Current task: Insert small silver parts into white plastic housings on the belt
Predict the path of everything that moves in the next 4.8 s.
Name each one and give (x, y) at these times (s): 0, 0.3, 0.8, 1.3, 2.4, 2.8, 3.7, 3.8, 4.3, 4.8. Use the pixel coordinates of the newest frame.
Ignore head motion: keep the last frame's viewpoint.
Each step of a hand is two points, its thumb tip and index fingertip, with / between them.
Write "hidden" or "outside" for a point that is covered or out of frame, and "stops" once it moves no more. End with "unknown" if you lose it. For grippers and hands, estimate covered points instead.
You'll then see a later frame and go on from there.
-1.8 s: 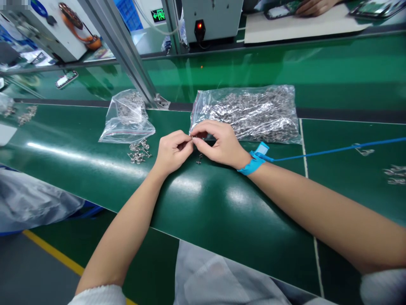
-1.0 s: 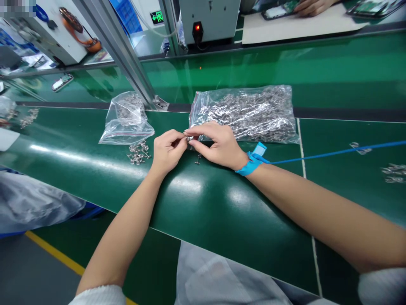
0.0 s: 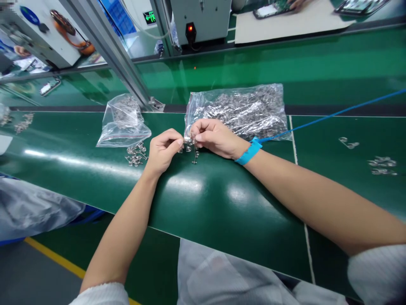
small silver spring contacts: (190, 141) (186, 136) (186, 138) (187, 138) (185, 139) (187, 138) (186, 132) stops
left hand: (184, 140)/(183, 145) (184, 135)/(180, 143) (186, 136)/(183, 141) (186, 138)/(183, 142) (185, 136)/(177, 136) (188, 139)/(179, 137) (181, 133)/(176, 134) stops
right hand: (194, 140)/(197, 138) (187, 135)/(195, 132) (188, 136)/(190, 133) (189, 136)/(191, 134) (188, 136)/(187, 133) (188, 134)/(190, 128) (188, 126)/(193, 128) (188, 130)/(192, 128) (188, 133)/(193, 137) (189, 135)/(185, 135)

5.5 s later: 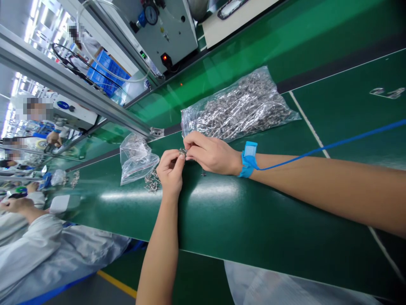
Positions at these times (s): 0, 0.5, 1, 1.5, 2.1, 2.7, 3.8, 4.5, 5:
left hand: (183, 155)/(183, 155) (189, 159)/(186, 160) (180, 156)/(174, 150) (186, 157)/(189, 155) (186, 157)/(184, 153) (185, 155)/(182, 152) (183, 153)/(187, 157) (180, 154)/(184, 157) (184, 155)/(186, 161)
right hand: (189, 152)/(196, 157) (195, 141)/(196, 149) (192, 144)/(191, 150) (192, 147)/(193, 153) (189, 162)/(191, 161) (190, 147)/(190, 148) (193, 147)/(183, 150) (191, 146)/(184, 148) (191, 153)/(191, 159)

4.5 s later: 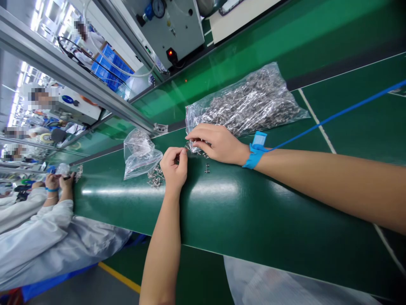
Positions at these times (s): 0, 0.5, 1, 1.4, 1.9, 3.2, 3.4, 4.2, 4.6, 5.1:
small silver spring contacts: (190, 147) (187, 149) (184, 151) (184, 148) (189, 151) (190, 153) (194, 157) (188, 152) (190, 157) (191, 160)
left hand: (184, 150)/(188, 153) (188, 151)/(190, 157) (184, 155)/(185, 149) (184, 156)/(183, 150) (180, 150)/(184, 149) (187, 155)/(192, 152) (190, 158)/(196, 157) (185, 153)/(179, 150) (191, 158)/(186, 156) (195, 164)/(190, 160)
right hand: (196, 141)/(188, 143) (195, 149)/(194, 156) (188, 150)/(190, 155) (182, 146)/(189, 154) (184, 146)/(191, 142) (195, 149)/(192, 152) (198, 153)/(195, 157) (191, 148)/(192, 146) (193, 156)/(195, 156) (188, 159)/(195, 153)

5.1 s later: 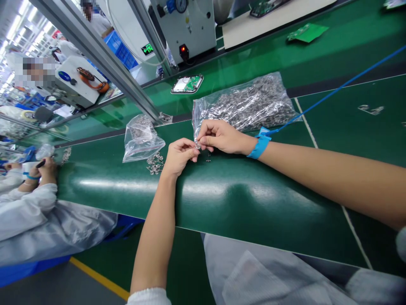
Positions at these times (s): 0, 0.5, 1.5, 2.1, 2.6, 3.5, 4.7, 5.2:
small silver spring contacts: (197, 145) (196, 144) (197, 146) hidden hidden hidden hidden (337, 210)
white plastic housing: hidden hidden hidden hidden hidden outside (339, 234) (346, 236)
left hand: (200, 149)/(194, 147) (198, 147)/(190, 146) (199, 149)/(193, 146) (182, 146)/(179, 151) outside outside outside/(393, 264) outside/(387, 261)
right hand: (197, 142)/(202, 140) (196, 143)/(202, 141) (198, 142)/(202, 142) (205, 114)/(198, 118) outside outside (352, 213)/(341, 222) (343, 206)/(366, 215)

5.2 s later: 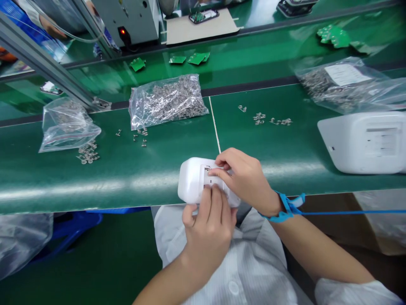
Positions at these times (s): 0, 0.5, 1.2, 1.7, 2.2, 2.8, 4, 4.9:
small silver spring contacts: (209, 169) (210, 170) (198, 175) (149, 182) (158, 168) (159, 170) (162, 169) (166, 167)
white plastic housing: (207, 182) (207, 181) (198, 189) (149, 195) (160, 184) (160, 183) (157, 183) (155, 183)
left hand: (233, 206)/(226, 192) (229, 206)/(226, 191) (220, 211)/(211, 195) (171, 208)/(164, 197) (188, 194)/(178, 183) (187, 194)/(178, 183) (180, 195)/(181, 185) (179, 198)/(184, 184)
right hand: (212, 167)/(218, 169) (223, 181)/(213, 179) (191, 161)/(186, 163) (145, 148)/(149, 147) (172, 166)/(167, 169) (172, 166)/(172, 169) (178, 168)/(181, 171) (174, 165)/(176, 169)

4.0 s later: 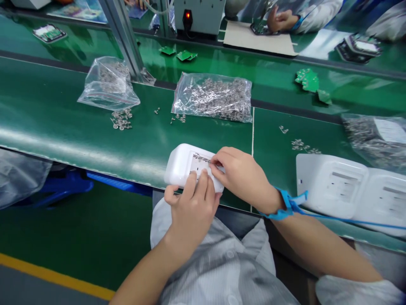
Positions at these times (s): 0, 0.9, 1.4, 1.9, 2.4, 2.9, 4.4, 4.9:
small silver spring contacts: (200, 158) (196, 158) (193, 159) (193, 159) (193, 159) (196, 160) (201, 160) (98, 146)
white plastic housing: (194, 169) (188, 170) (186, 169) (187, 170) (187, 169) (190, 171) (195, 170) (102, 156)
left hand: (214, 189)/(217, 180) (209, 192)/(215, 180) (210, 191)/(214, 178) (212, 188)/(210, 179) (212, 188)/(212, 180) (214, 188)/(211, 181) (216, 190)/(213, 181) (121, 170)/(119, 164)
right hand: (213, 162)/(215, 166) (213, 158)/(214, 163) (210, 159)/(211, 165) (210, 159)/(211, 160) (212, 158)/(212, 164) (242, 157)/(243, 161) (226, 159)/(231, 161) unknown

